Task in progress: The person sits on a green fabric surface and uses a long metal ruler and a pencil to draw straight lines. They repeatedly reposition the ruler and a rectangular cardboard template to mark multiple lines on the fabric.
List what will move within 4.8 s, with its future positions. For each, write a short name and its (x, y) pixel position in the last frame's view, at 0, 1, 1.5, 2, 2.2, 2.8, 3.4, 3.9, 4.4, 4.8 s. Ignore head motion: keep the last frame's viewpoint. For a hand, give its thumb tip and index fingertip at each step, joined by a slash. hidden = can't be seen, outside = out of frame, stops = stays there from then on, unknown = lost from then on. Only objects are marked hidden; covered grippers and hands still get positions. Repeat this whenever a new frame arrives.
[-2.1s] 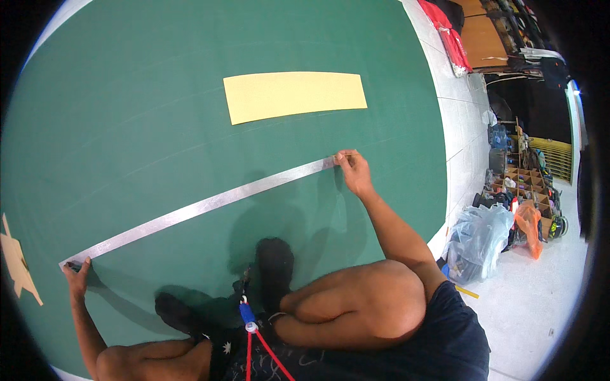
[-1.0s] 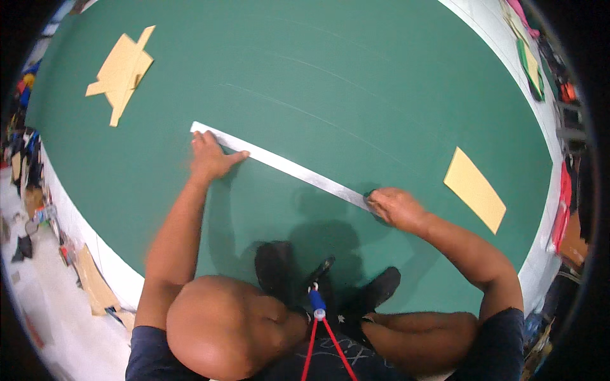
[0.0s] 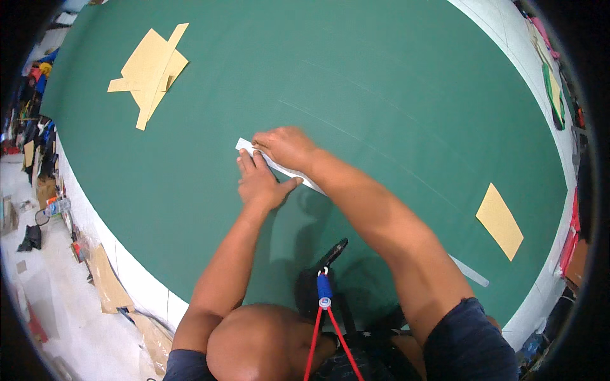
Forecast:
left hand: (300, 182)/(253, 151) (277, 167)/(240, 139) (263, 156)/(230, 134) (267, 159)/(233, 135) (274, 163)/(238, 137) (293, 174)/(248, 146) (293, 174)/(249, 145) (292, 174)/(248, 144) (287, 172)/(245, 142) (282, 170)/(243, 141)
right hand: (256, 148)/(258, 145) (415, 276)/(405, 268) (379, 335)/(365, 315) (377, 339)/(365, 330) (386, 332)/(377, 326) (416, 358)/(411, 349) unknown

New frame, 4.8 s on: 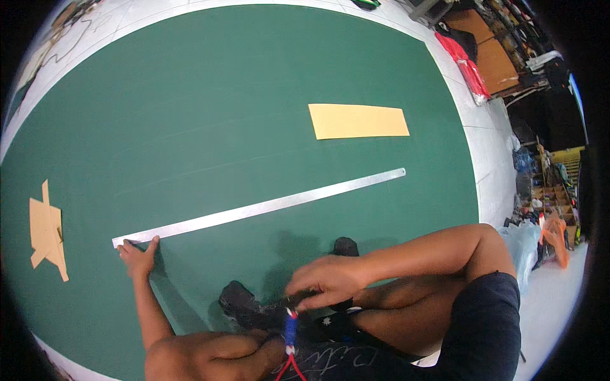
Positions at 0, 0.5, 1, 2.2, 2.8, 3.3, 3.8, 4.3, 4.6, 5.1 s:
long metal ruler: (261, 208) (261, 208) (261, 208) (258, 212) (253, 208) (264, 226) (266, 234) (267, 228) (256, 231) (269, 234)
yellow pencil: hidden hidden hidden hidden (378, 201) hidden hidden hidden hidden (384, 225)
left hand: (156, 240)/(122, 241) (158, 241)/(125, 242) (149, 237)/(123, 235) (157, 356)/(144, 357) (180, 252)/(159, 232) (191, 258)/(173, 244) (179, 265)/(150, 262) (184, 265)/(154, 264) (172, 271)/(142, 274) (159, 268)/(134, 270)
right hand: (305, 311)/(291, 300) (339, 285)/(339, 277) (391, 220)/(392, 211) (348, 206)/(347, 199) (349, 211)/(352, 188) (356, 232)/(359, 212) (369, 233)/(383, 214) (370, 227)/(381, 206) (378, 229)/(387, 210) (375, 228)/(388, 209)

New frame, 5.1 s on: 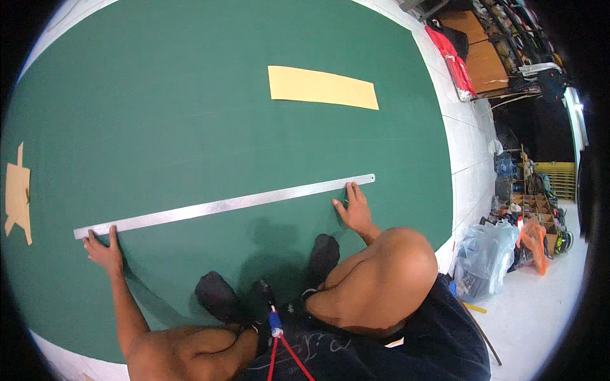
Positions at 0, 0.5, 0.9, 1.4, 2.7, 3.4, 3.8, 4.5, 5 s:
rectangular cardboard template: (326, 87) (326, 87) (331, 90) (234, 105) (141, 197) (147, 157) stops
yellow pencil: (346, 201) hidden hidden hidden hidden hidden hidden (357, 184) (357, 183)
left hand: (111, 229)/(87, 230) (109, 236)/(90, 236) (115, 231)/(95, 231) (114, 236)/(95, 237) (117, 236)/(99, 237) (117, 238)/(98, 237) (108, 236)/(90, 237) (108, 241)/(82, 238) (109, 240)/(85, 239)
right hand: (336, 202)/(351, 183) (348, 175)/(348, 154) (292, 100)/(289, 62) (192, 119)/(197, 106) (98, 191)/(99, 180) (121, 128)/(117, 118) (357, 159)/(358, 154) (354, 187)/(356, 178) (356, 186)/(356, 177)

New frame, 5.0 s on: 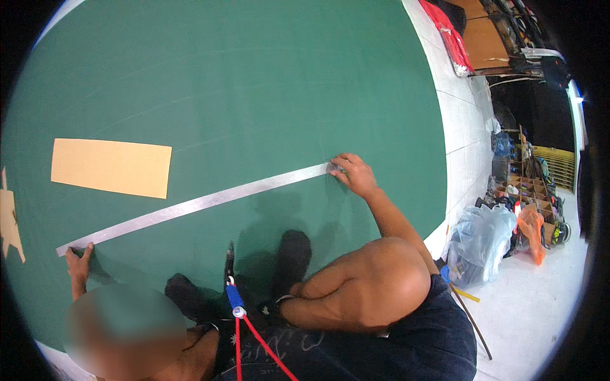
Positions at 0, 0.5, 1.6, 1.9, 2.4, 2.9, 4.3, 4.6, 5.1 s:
long metal ruler: (204, 202) (199, 203) (199, 203) (199, 203) (199, 203) (199, 203) (203, 195) (205, 195) (211, 222)
yellow pencil: (336, 169) (339, 162) (247, 184) (142, 218) (66, 243) (71, 244) (303, 177) (300, 188) (306, 213)
left hand: (90, 247)/(70, 248) (89, 246)/(69, 247) (97, 247)/(74, 250) (104, 243)/(75, 248) (103, 243)/(76, 249) (104, 243)/(76, 248) (85, 240)/(63, 233) (87, 240)/(67, 233) (85, 262)/(72, 261)
right hand: (335, 171)/(335, 161) (341, 158)/(334, 159) (257, 189)/(250, 188) (150, 221)/(147, 218) (68, 246)/(67, 243) (75, 245)/(75, 243) (297, 194)/(297, 180) (293, 202)/(292, 186) (301, 224)/(302, 214)

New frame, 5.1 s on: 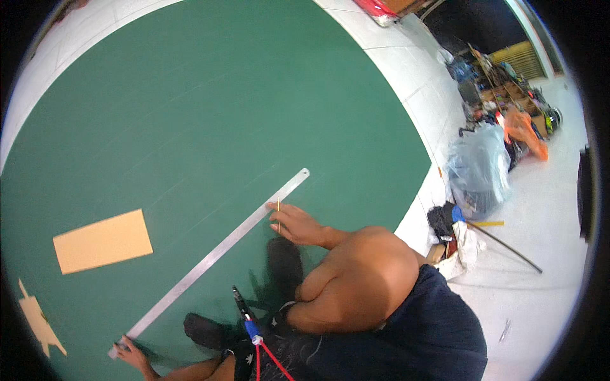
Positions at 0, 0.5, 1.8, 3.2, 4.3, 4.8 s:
yellow pencil: (278, 216) (367, 240) (335, 194) (276, 128) (258, 54) (252, 45)
left hand: (122, 337)/(111, 341) (47, 298)/(40, 300) (59, 304)/(64, 302) (67, 310)/(68, 314) (69, 293)/(68, 295) (69, 294)/(69, 298)
right hand: (278, 228)/(275, 218) (352, 238)/(358, 241) (322, 196)/(328, 196) (270, 141)/(271, 131) (257, 70)/(255, 66) (248, 62)/(246, 57)

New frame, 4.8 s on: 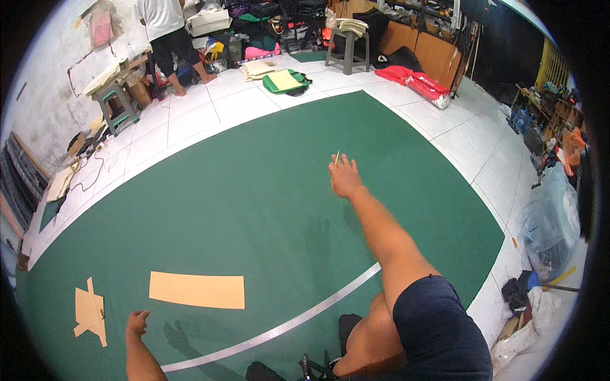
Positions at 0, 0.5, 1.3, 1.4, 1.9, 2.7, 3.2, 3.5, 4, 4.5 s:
yellow pencil: (335, 162) (326, 151) (309, 144) (309, 143) (299, 143) (278, 155) (280, 162) (287, 167) (289, 174) (298, 180)
right hand: (334, 176)/(333, 172) (324, 167)/(322, 162) (309, 158)/(307, 154) (307, 157)/(306, 153) (296, 156)/(294, 153) (278, 171)/(275, 168) (282, 178)/(279, 174) (290, 183)/(286, 179) (292, 188)/(289, 185) (301, 193)/(297, 191)

